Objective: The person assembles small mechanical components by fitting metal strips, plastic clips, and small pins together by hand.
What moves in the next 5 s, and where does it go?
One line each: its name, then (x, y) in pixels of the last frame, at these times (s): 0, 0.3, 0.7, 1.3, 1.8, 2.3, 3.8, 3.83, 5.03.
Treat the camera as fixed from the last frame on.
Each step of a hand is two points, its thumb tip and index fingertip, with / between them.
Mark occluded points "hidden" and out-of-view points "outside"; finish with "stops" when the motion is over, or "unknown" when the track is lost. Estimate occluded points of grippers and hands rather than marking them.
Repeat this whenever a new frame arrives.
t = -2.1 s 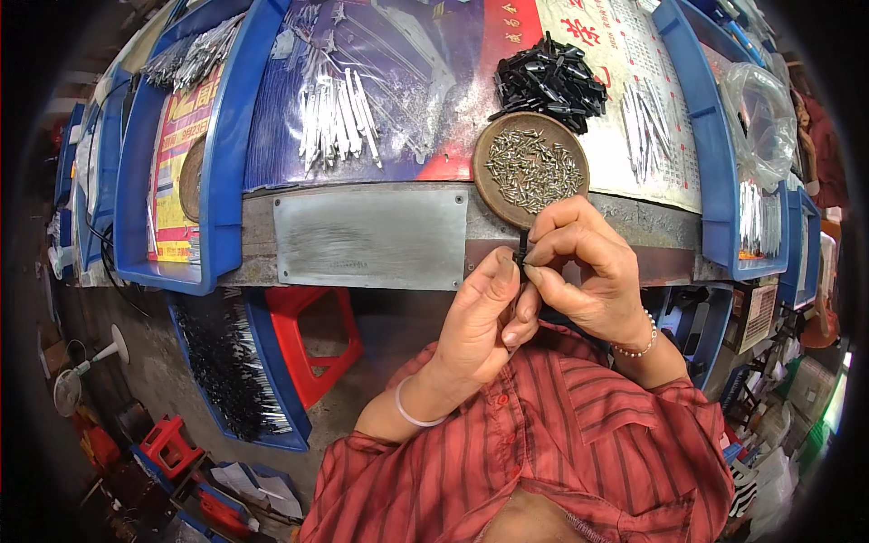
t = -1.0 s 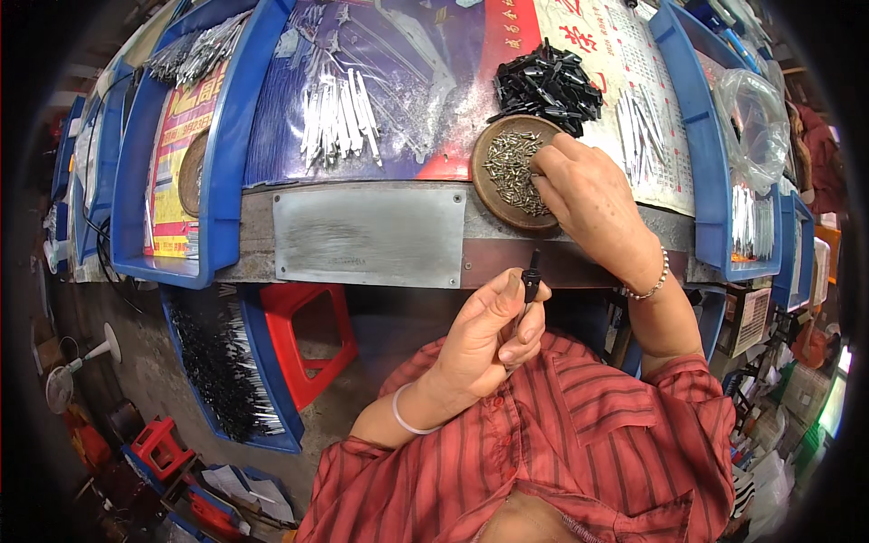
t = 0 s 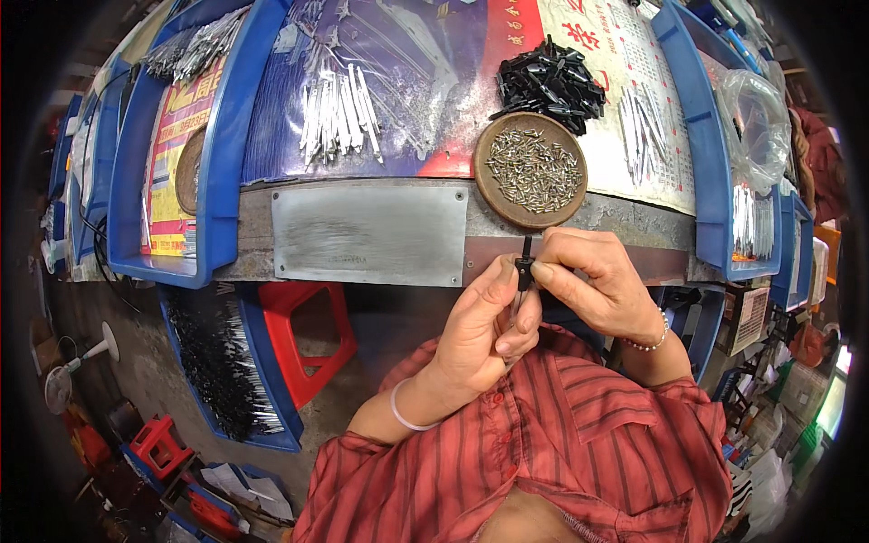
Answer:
metal compass assembly with black cap: (520, 291) (522, 283) (527, 305) (501, 297) (408, 35) hidden hidden hidden hidden
left hand: (500, 265)/(530, 271) (504, 269)/(521, 275) (513, 281)/(537, 286) (492, 268)/(526, 248) (307, 190)/(347, 154) (380, 218)/(369, 183) (389, 205)/(396, 185) (386, 203)/(394, 183) (371, 95)/(365, 111)
right hand: (543, 273)/(552, 275) (535, 276)/(548, 272) (540, 270)/(529, 273) (545, 288)/(519, 259) (481, 35)/(474, 17) outside (386, 15)/(379, 3) (395, 22)/(387, 9) (605, 247)/(606, 225)

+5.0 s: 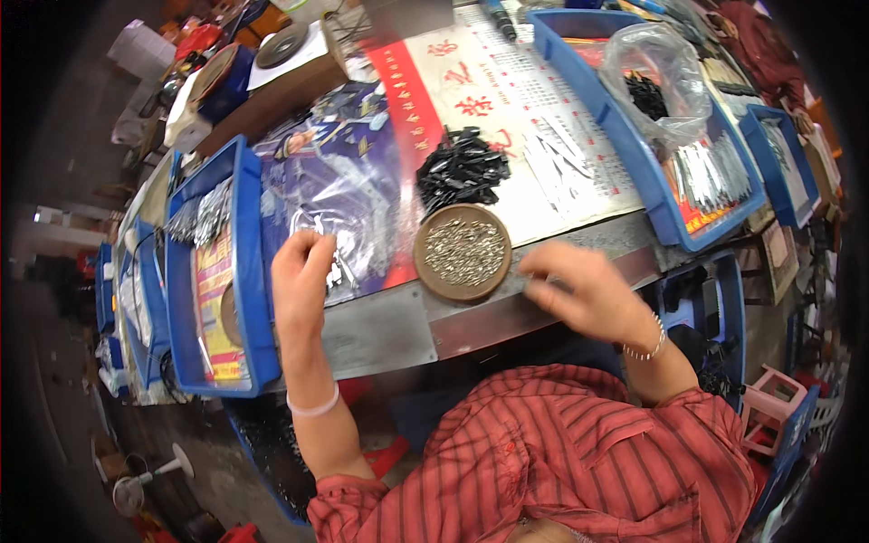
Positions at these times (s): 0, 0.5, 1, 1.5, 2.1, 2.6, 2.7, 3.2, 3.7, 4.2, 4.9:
silver metal strip: hidden (452, 390) (480, 366) (466, 334) (466, 378) (480, 390) (481, 390) (465, 381) (472, 370) stops
silver metal strip: hidden hidden hidden (495, 327) (483, 351) (482, 359) (481, 360) (479, 374) (487, 370) (488, 383) (479, 366)
left hand: (332, 240)/(334, 251) (455, 376)/(445, 373) (479, 371)/(487, 352) (474, 332)/(497, 335) (491, 375)/(490, 384) (501, 390)/(496, 398) (500, 392)/(499, 400) (490, 377)/(488, 396) (470, 375)/(493, 360) (469, 379)/(474, 373) (477, 384)/(480, 381)
right hand: (540, 289)/(535, 270) (563, 129)/(556, 113) (560, 143)/(565, 139) (513, 352)/(515, 342) (493, 347)/(485, 330) (480, 363)/(485, 365) (479, 363)/(483, 366) (512, 399)/(490, 392) (501, 397)/(489, 387) (483, 371)/(482, 365) (476, 377)/(478, 367)

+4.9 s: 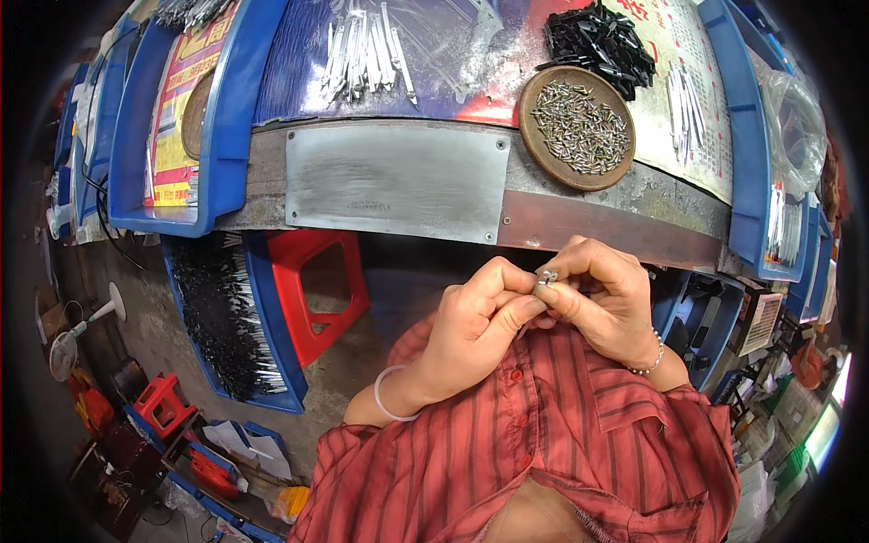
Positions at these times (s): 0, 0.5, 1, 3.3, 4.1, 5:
silver metal strip: (540, 282) (542, 316) (558, 305) (538, 294) (567, 284) (552, 315)
silver metal strip: (551, 278) (549, 304) (565, 305) (547, 296) (573, 286) (556, 315)
black plastic cap: hidden hidden hidden hidden (607, 248) (571, 283)
left hand: (536, 299)/(536, 294) (554, 301)/(551, 294) (573, 272)/(570, 277) (533, 262)/(556, 287) (559, 253)/(585, 276) (547, 271)/(582, 294)
right hand: (545, 291)/(549, 278) (556, 267)/(565, 272) (569, 234)/(577, 246) (629, 82)/(631, 74) (614, 241)/(602, 230) (588, 253)/(566, 268)

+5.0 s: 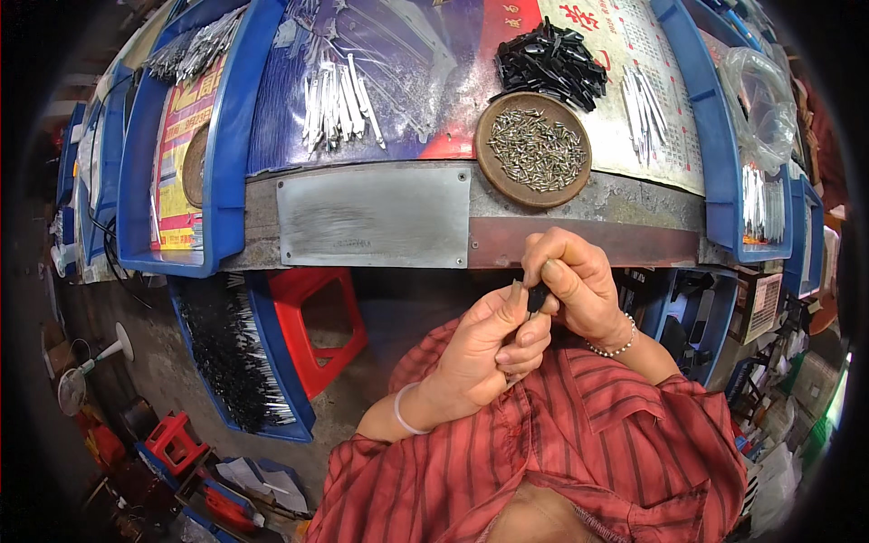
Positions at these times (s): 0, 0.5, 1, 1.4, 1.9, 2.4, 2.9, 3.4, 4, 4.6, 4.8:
silver metal strip: (524, 326) (528, 323) (520, 320) (521, 301) (482, 292) (484, 302) (491, 295) (497, 291) (509, 292) (524, 280) (526, 284)
silver metal strip: (528, 326) (532, 323) (524, 320) (525, 302) (487, 293) (489, 302) (495, 295) (502, 291) (512, 293) (527, 280) (529, 284)
black plastic cap: (538, 295) (538, 285) (523, 284) (530, 264) (484, 253) (486, 264) (497, 256) (504, 253) (516, 255) (534, 244) (539, 249)
small metal pin: hidden hidden hidden hidden hidden hidden (555, 173) (522, 257) hidden hidden hidden
left hand: (515, 286)/(551, 304) (517, 277)/(554, 292) (496, 277)/(533, 296) (500, 256)/(539, 275) (457, 249)/(496, 269) (459, 262)/(498, 279) (472, 255)/(508, 268) (476, 250)/(511, 249) (498, 255)/(510, 259) (516, 250)/(525, 252) (518, 244)/(538, 244)
right hand: (548, 265)/(531, 281) (538, 242)/(526, 265) (523, 245)/(509, 263) (536, 220)/(515, 234) (564, 162)/(561, 136) (548, 147)/(555, 142) (563, 155)/(556, 149) (534, 267)/(538, 255) (537, 269)/(527, 226) (538, 263)/(524, 238) (541, 269)/(531, 248)

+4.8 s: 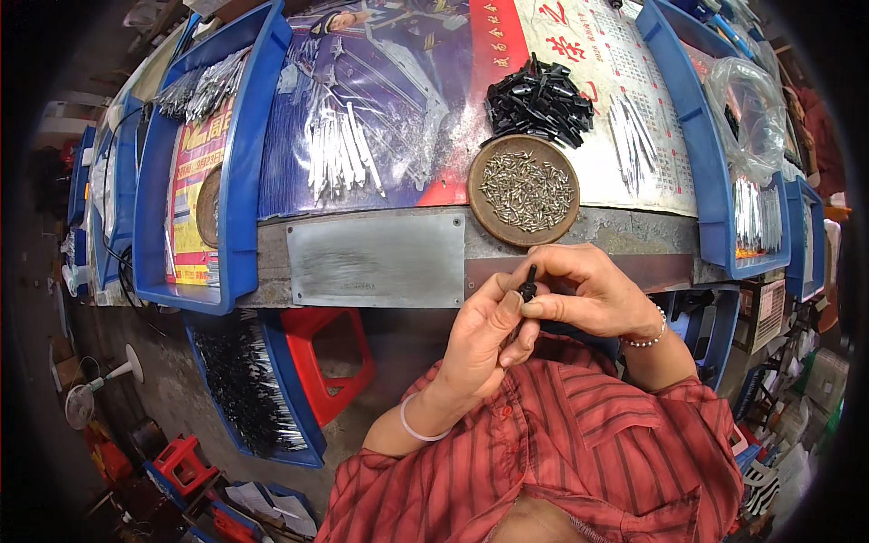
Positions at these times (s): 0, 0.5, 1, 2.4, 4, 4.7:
silver metal strip: (517, 320) (531, 341) (534, 360) (515, 349) (520, 305) (504, 289)
silver metal strip: (520, 320) (533, 343) (538, 361) (519, 350) (524, 305) (509, 289)
black plastic cap: (528, 288) (547, 308) (552, 328) (525, 316) (524, 269) (539, 167)
left hand: (508, 284)/(528, 281) (525, 303)/(552, 305) (533, 321)/(561, 339) (500, 309)/(538, 324) (503, 266)/(531, 276) (538, 179)/(534, 182)
right hand: (529, 306)/(521, 286) (545, 328)/(539, 312) (564, 304)/(550, 311) (539, 197)/(546, 189) (552, 269)/(541, 257) (586, 191)/(580, 176)

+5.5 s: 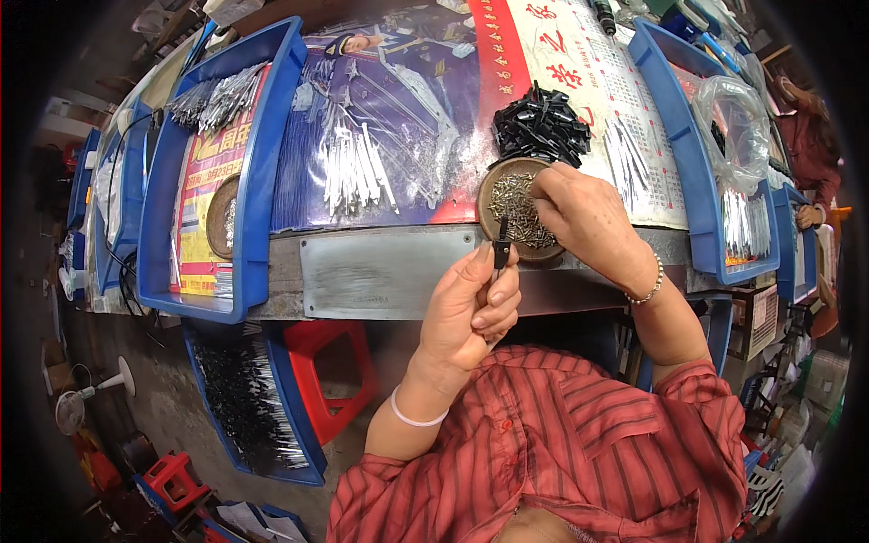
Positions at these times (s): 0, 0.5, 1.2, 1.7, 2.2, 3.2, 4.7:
silver metal strip: (494, 281) (509, 291) (507, 301) (513, 305) (518, 297) (524, 292) (530, 265)
silver metal strip: (498, 281) (513, 291) (511, 301) (516, 305) (521, 297) (527, 292) (533, 265)
black plastic cap: (501, 250) (514, 259) (512, 274) (519, 277) (524, 268) (527, 256) (535, 222)
small metal pin: hidden hidden hidden hidden (545, 245) (534, 263) hidden
left hand: (476, 245)/(511, 256) (494, 259)/(523, 266) (492, 272)/(521, 277) (500, 274)/(528, 283) (503, 269)/(533, 276) (506, 261)/(530, 268) (520, 231)/(536, 246)
right hand: (546, 201)/(552, 196) (549, 202)/(544, 196) (538, 210)/(542, 201) (546, 203)/(552, 198) (555, 241)/(553, 242) (546, 270)/(544, 261) (553, 237)/(556, 227)

